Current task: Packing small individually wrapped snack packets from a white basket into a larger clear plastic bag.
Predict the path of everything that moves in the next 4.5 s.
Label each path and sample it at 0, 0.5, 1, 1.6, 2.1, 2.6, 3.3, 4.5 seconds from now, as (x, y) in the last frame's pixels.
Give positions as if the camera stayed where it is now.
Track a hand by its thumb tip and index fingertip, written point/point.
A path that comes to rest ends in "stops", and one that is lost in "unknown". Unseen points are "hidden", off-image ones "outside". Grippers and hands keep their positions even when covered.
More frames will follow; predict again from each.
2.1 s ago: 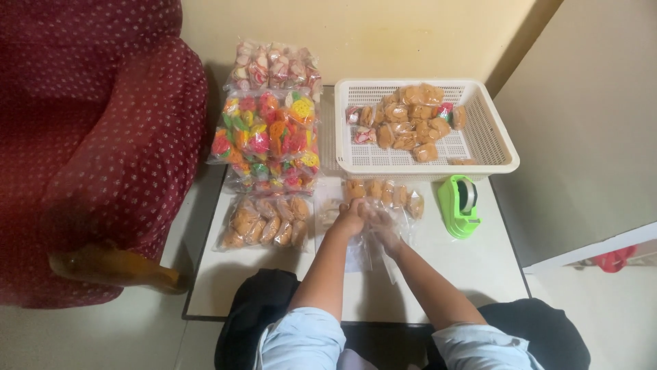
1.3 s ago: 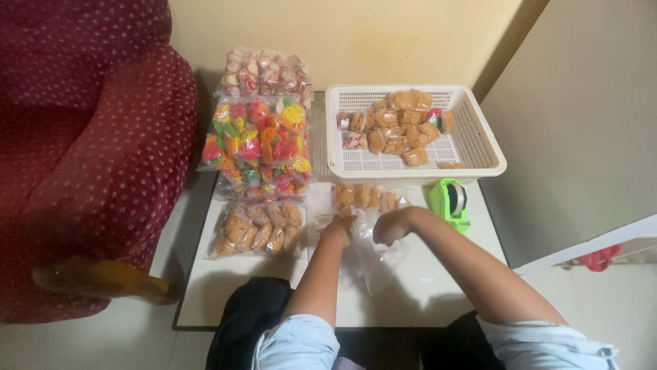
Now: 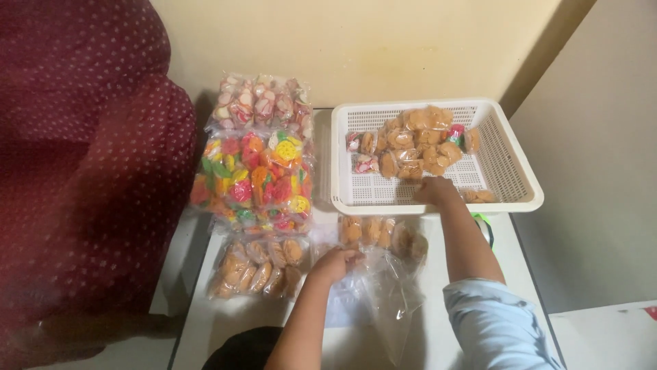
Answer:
wrapped brown biscuit packet: (422, 202) (403, 259) hidden hidden hidden hidden hidden hidden
left hand: (359, 262)/(364, 256) (359, 261)/(365, 251) (348, 262)/(359, 251) (347, 266)/(360, 253) (351, 269)/(361, 249) (356, 273)/(371, 259) (358, 273)/(369, 257) (347, 270)/(360, 261)
right hand: (414, 197)/(423, 186) (391, 249)/(376, 250) (375, 278)/(371, 259) (379, 275)/(379, 272) (367, 278)/(363, 268) (379, 291)/(370, 269) (393, 284)/(381, 284) (382, 188)/(389, 160)

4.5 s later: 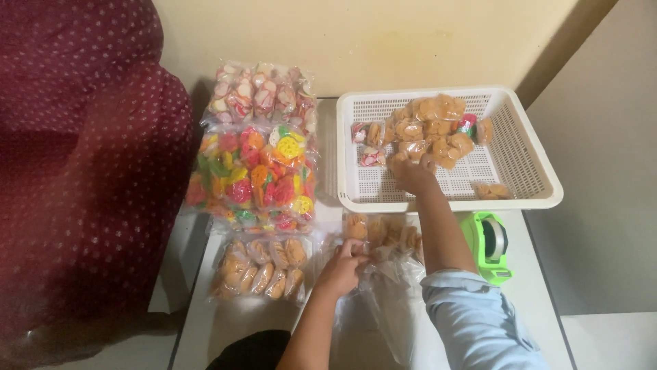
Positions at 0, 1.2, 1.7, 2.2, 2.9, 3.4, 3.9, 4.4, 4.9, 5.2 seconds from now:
large clear plastic bag: (395, 298) (394, 305) (390, 300) (398, 302) (393, 283) (397, 275) (403, 275) (407, 280) stops
wrapped brown biscuit packet: (396, 163) (405, 197) (408, 178) (399, 309) (386, 290) (393, 276) (393, 279) (396, 290) stops
left hand: (352, 276)/(365, 266) (351, 278)/(367, 266) (356, 276)/(372, 265) (375, 254)/(377, 243) (383, 239)/(390, 229) (390, 256)/(396, 245) (380, 250)/(392, 250) (380, 253)/(387, 236) (384, 248)/(395, 230) (381, 243)/(383, 215)
right hand: (388, 188)/(397, 158) (397, 205)/(415, 177) (403, 182)/(414, 175) (402, 306)/(384, 273) (388, 289)/(384, 263) (398, 287)/(400, 273) (391, 271)/(407, 251) (422, 245)/(412, 243) (462, 187)/(466, 181) (465, 184)/(480, 181)

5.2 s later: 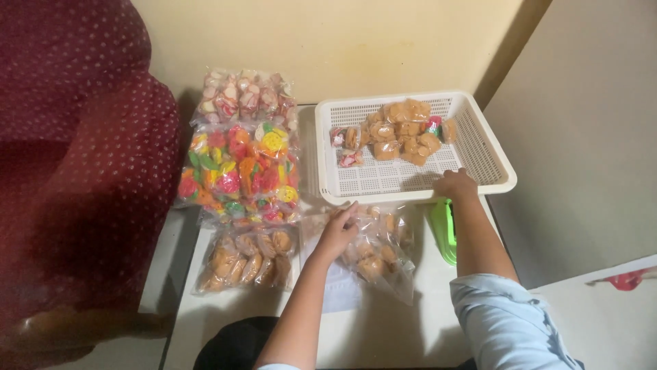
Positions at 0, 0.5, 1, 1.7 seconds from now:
left hand: (356, 226)/(357, 202) (349, 223)/(346, 199) (346, 225)/(345, 200) (349, 226)/(356, 216)
right hand: (431, 175)/(444, 172) (432, 185)/(450, 178) (438, 186)/(447, 177) (427, 164)/(439, 160)

